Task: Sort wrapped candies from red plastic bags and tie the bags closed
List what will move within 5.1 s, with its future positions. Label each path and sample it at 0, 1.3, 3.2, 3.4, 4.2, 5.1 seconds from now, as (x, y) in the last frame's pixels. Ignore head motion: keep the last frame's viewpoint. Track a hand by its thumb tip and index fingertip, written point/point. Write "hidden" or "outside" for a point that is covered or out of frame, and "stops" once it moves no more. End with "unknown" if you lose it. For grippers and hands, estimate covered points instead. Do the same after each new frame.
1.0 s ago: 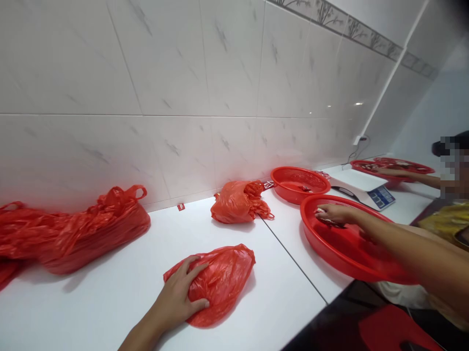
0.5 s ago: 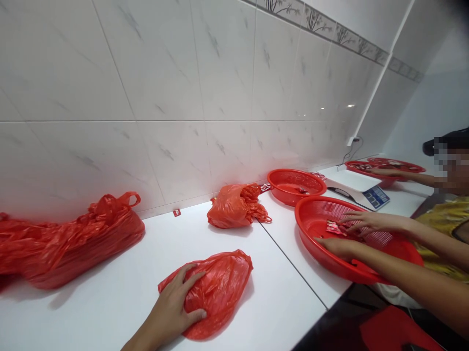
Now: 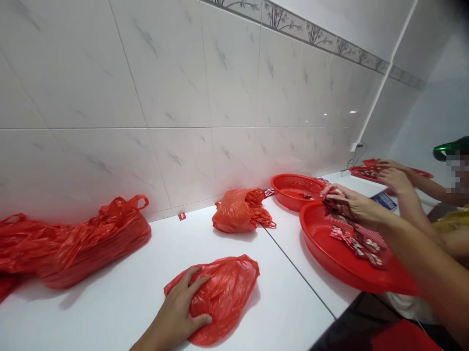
red plastic bag: (218, 294) (207, 283) (206, 276) stops
handful of dark red wrapped candies: (338, 206) (233, 274) (216, 273) (216, 273) hidden (227, 256)
left hand: (201, 316)/(209, 277) (191, 296)/(198, 279) (207, 295)/(213, 275) (206, 293)/(213, 275) (202, 285)/(210, 276) (200, 288)/(206, 282)
right hand: (323, 195)/(322, 197) (220, 260)/(212, 259) (211, 262)/(211, 259) (218, 254)/(216, 262) unknown

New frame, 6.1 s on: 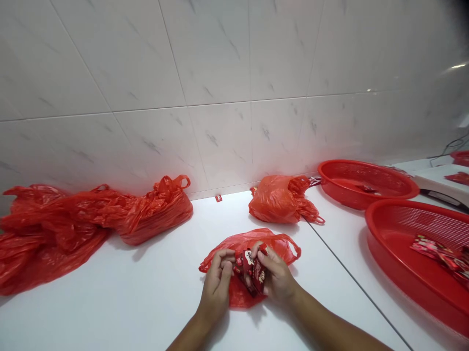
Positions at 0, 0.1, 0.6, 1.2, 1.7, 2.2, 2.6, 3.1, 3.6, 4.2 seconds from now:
red plastic bag: (248, 265) (248, 265) (248, 265) (248, 265) (248, 265) (248, 265) (243, 272) (241, 275) (240, 271) (239, 284)
handful of dark red wrapped candies: (250, 270) (252, 271) (255, 266) (249, 268) (246, 266) (244, 265) (245, 265) (243, 263) (243, 264) (246, 267)
left hand: (229, 260)/(234, 253) (235, 262)/(238, 252) (236, 264)/(242, 262) (234, 262)/(234, 273) (233, 260)/(235, 252) (226, 261)/(228, 243) (218, 260)/(210, 255) (200, 255)/(197, 247) (181, 252)/(182, 241) (180, 259)/(188, 265)
right hand: (258, 252)/(253, 259) (257, 255)/(254, 262) (265, 236)/(264, 245) (254, 244)/(251, 245) (257, 247)/(251, 243) (249, 254)/(244, 235) (270, 238)/(266, 226) (291, 230)/(296, 242) (288, 244)/(280, 208) (285, 235)/(292, 208)

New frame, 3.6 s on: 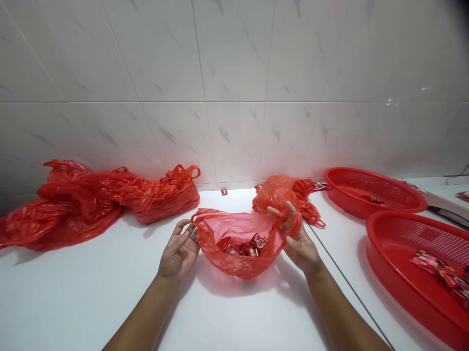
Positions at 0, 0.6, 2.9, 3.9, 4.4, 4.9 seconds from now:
red plastic bag: (241, 246) (240, 253) (251, 271) (251, 272) (244, 280) (244, 281)
left hand: (189, 230)/(190, 221) (190, 233)/(196, 239) (238, 262)/(247, 241) (246, 263)/(244, 264) (236, 245)/(232, 259) (233, 249)/(235, 258)
right hand: (286, 234)/(282, 203) (284, 227)/(294, 205) (276, 222)/(261, 233) (242, 241)/(238, 263) (252, 234)/(240, 235) (241, 256)/(232, 243)

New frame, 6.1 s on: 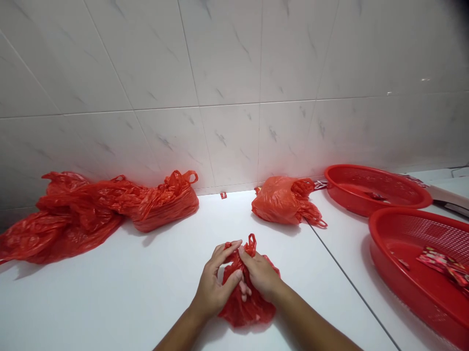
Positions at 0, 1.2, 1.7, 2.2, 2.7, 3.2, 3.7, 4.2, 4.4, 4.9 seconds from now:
red plastic bag: (247, 292) (243, 289) (243, 293) (244, 292) (238, 262) (235, 251) (243, 256) (238, 258) (236, 266) (235, 261)
left hand: (240, 269)/(242, 243) (233, 250)/(243, 251) (241, 258)/(246, 262) (241, 262)/(241, 270) (207, 237)/(208, 245) (212, 236)/(209, 248) (216, 236)/(209, 250) (221, 258)/(225, 235) (244, 290)/(237, 238) (243, 274)/(243, 240)
right hand: (239, 245)/(235, 274) (247, 260)/(242, 265) (245, 262)/(243, 272) (245, 259)/(243, 265) (253, 243)/(257, 253) (268, 221)/(260, 233) (268, 219)/(273, 239) (251, 236)/(248, 233) (239, 251)/(231, 242) (233, 272)/(225, 250)

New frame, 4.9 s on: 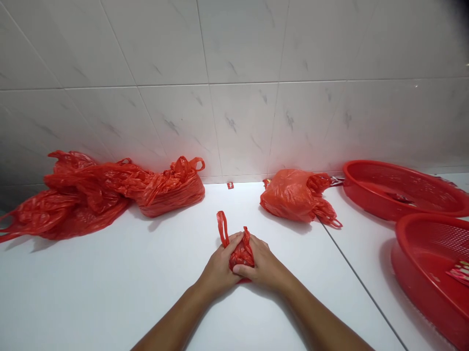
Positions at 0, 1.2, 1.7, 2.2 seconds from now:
left hand: (249, 271)/(250, 235) (242, 276)/(244, 234) (241, 274)/(246, 235) (242, 262)/(247, 234)
right hand: (238, 268)/(231, 244) (237, 264)/(226, 247) (237, 267)/(223, 252) (247, 248)/(237, 241)

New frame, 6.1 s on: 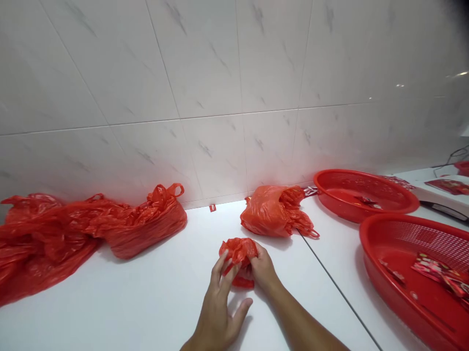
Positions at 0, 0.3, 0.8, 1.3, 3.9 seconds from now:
empty red plastic bag: (239, 258) (242, 257) (231, 259) (223, 268) (234, 276)
left hand: (243, 296)/(240, 265) (218, 281)/(230, 258) (191, 277)/(197, 257) (223, 281)/(235, 275) (201, 271)/(207, 254)

